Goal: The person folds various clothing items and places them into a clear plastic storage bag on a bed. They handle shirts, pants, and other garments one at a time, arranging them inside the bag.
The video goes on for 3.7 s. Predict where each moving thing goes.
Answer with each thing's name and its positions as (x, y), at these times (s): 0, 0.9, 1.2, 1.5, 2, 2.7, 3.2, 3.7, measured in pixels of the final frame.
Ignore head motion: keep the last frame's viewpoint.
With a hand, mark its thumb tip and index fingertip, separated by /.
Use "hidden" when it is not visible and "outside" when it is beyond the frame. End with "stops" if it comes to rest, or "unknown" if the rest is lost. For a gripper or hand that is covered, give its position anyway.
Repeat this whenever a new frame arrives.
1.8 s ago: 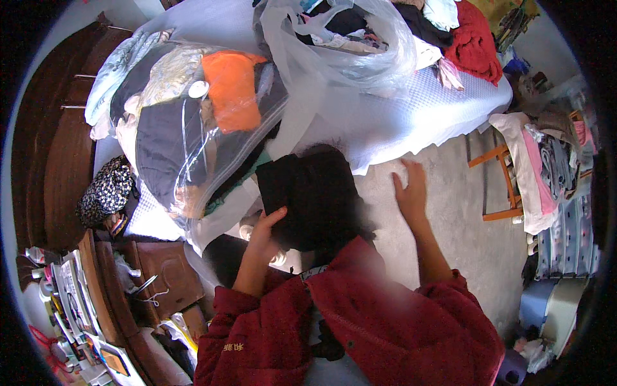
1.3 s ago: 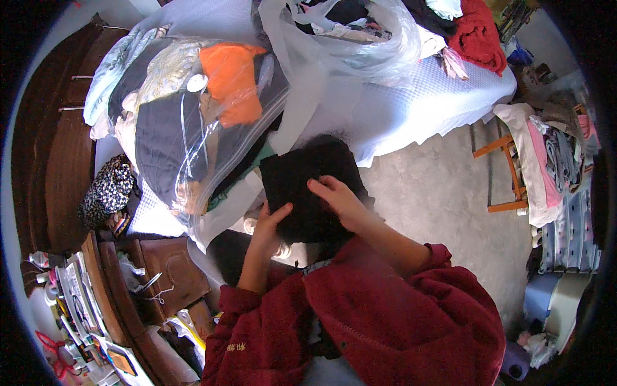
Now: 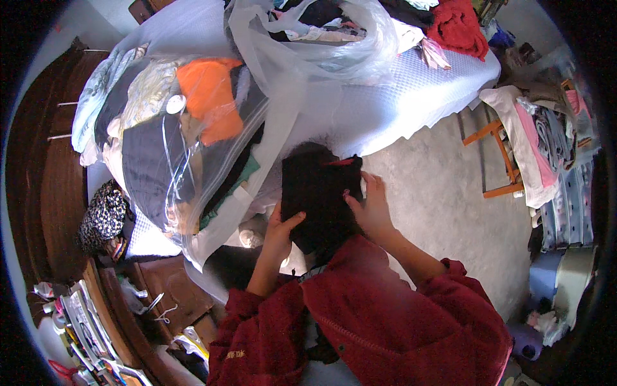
black garment: (320, 198) (315, 206) (308, 205) (314, 201) (284, 207) (185, 140) (160, 127) (139, 127)
clear zip storage bag with white valve: (183, 150) (183, 150) (183, 150) (183, 150) (175, 144) (160, 148) (152, 146) (150, 149)
left hand: (303, 216)/(296, 196) (270, 208)/(296, 199) (263, 201)/(293, 190) (274, 200)/(282, 188) (212, 197)/(211, 187) (195, 193)/(187, 183) (206, 199)/(197, 186) (215, 194)/(204, 179)
right hand: (349, 195)/(362, 170) (330, 194)/(319, 182) (382, 151)/(350, 150) (343, 187)/(328, 191) (292, 202)/(291, 193) (170, 165)/(180, 147) (169, 160)/(153, 141) (143, 143)/(131, 133)

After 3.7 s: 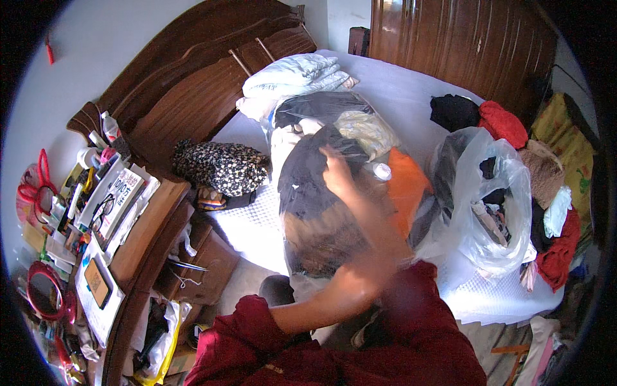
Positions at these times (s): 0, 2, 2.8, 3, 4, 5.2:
gray garment: (487, 225) (487, 225) (487, 225) (487, 225) (468, 223) (528, 263)
clear zip storage bag with white valve: (342, 188) (344, 191) (351, 189) (351, 195) (348, 199) (348, 199)
left hand: (377, 281)/(384, 268) (380, 290)/(383, 280) (366, 277)/(366, 273) (375, 289)/(379, 285) (397, 338)/(404, 334) (413, 343)/(420, 338)
right hand: (323, 166)/(322, 148) (284, 194)/(290, 167) (319, 222)/(328, 202) (358, 274)/(360, 265) (478, 227)/(485, 224) (544, 250)/(536, 232)

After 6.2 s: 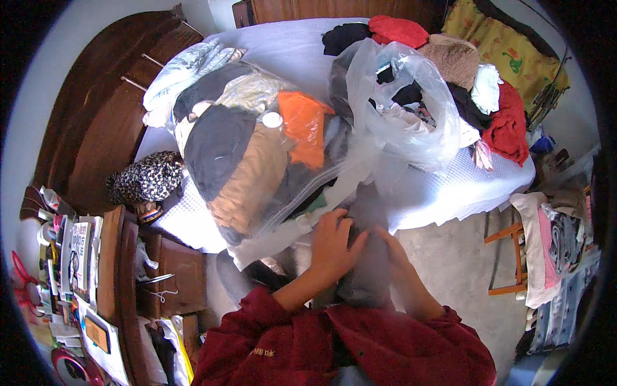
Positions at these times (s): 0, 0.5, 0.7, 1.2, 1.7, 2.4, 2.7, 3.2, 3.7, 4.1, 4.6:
gray garment: (366, 241) (331, 184) (332, 155) (337, 157) (335, 151) stops
white garment: (403, 121) (403, 121) (403, 121) (403, 121) (388, 124) (393, 106) (458, 75) (376, 240) (304, 233) (299, 242) (294, 182)
left hand: (360, 234)/(354, 217) (311, 183)/(311, 180) (318, 197)/(318, 193) (324, 188)/(329, 163) (321, 194)/(325, 166) (320, 192)/(327, 167) (337, 202)/(335, 178) (347, 215)/(343, 197) (303, 243)/(279, 221) (274, 230)/(276, 218) (279, 225)/(272, 216)
right hand: (375, 227)/(362, 224) (339, 157)/(337, 157) (334, 144)/(349, 148) (371, 168)/(370, 166) (390, 141)/(396, 125) (404, 125)/(410, 109) (458, 85)/(464, 76) (371, 253)/(367, 239) (306, 239)/(306, 228) (301, 247)/(298, 234) (303, 190)/(301, 179)

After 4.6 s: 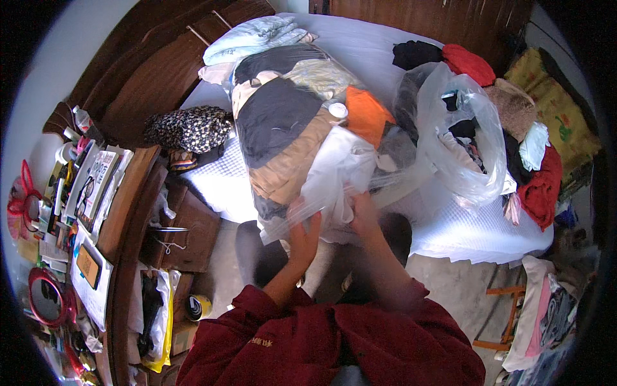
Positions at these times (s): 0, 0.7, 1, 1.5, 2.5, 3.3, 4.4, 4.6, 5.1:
white garment: (337, 176) (318, 164) (307, 173) (307, 173) (299, 163) (295, 167) (297, 160) (303, 163) (306, 165)
left hand: (314, 213)/(308, 202) (317, 190)/(301, 169) (290, 199)/(302, 200) (301, 205)/(312, 213) (319, 214)/(317, 205) (303, 185)/(271, 166) (313, 212)/(296, 186) (299, 194)/(290, 173) (306, 210)/(297, 183)
right hand: (346, 187)/(346, 176) (315, 177)/(313, 173) (317, 170)/(310, 171) (308, 203)/(316, 185) (265, 153)/(268, 147) (319, 161)/(325, 142) (290, 174)/(286, 158) (304, 188)/(299, 175) (456, 160)/(462, 159)

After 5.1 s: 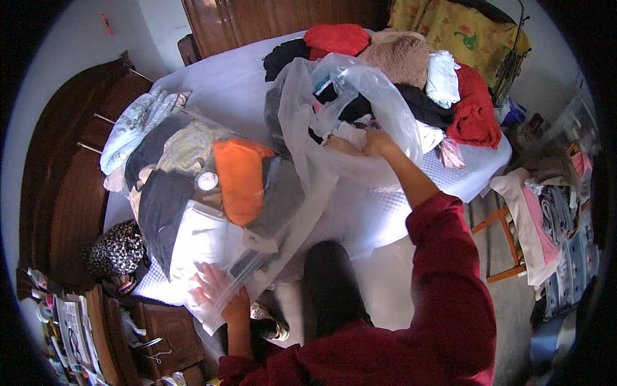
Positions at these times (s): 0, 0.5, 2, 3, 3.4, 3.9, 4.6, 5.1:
gray and black patterned garment: hidden hidden (375, 131) (407, 174) (327, 292) (278, 283) (291, 233) (279, 194)
left hand: (236, 282)/(212, 266) (228, 280)/(206, 265) (238, 278)/(214, 264) (249, 278)/(221, 262) (243, 276)/(224, 253) (218, 269)/(214, 245) (235, 261)/(239, 242) (244, 264)/(254, 247)
right hand: (361, 144)/(368, 139) (329, 157)/(335, 147) (383, 138)/(379, 122) (405, 150)/(391, 150) (320, 290)/(309, 285) (279, 270)/(266, 266) (285, 216)/(301, 209) (251, 179)/(272, 180)

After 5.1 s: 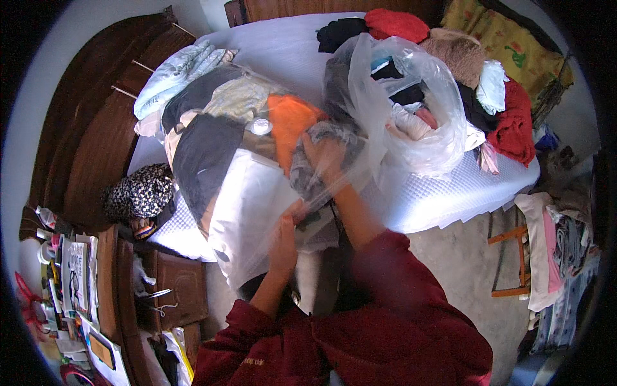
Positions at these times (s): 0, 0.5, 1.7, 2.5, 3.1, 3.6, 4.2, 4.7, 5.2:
white garment: (251, 207) (251, 207) (240, 204) (235, 195) (243, 201) stops
left hand: (289, 219)/(299, 205) (269, 230)/(251, 214) (264, 242)/(240, 228) (276, 241)/(255, 225) (251, 220)/(211, 214) (318, 260)/(307, 238) (343, 268)/(350, 254) (339, 98)/(332, 87) (346, 105)/(356, 94)
right hand: (305, 138)/(323, 144) (285, 179)/(295, 152) (236, 220)/(214, 205) (221, 197)/(219, 174) (260, 197)/(261, 173) (390, 116)/(395, 114) (368, 85)/(370, 75) (363, 93)/(363, 86) (336, 97)/(344, 91)

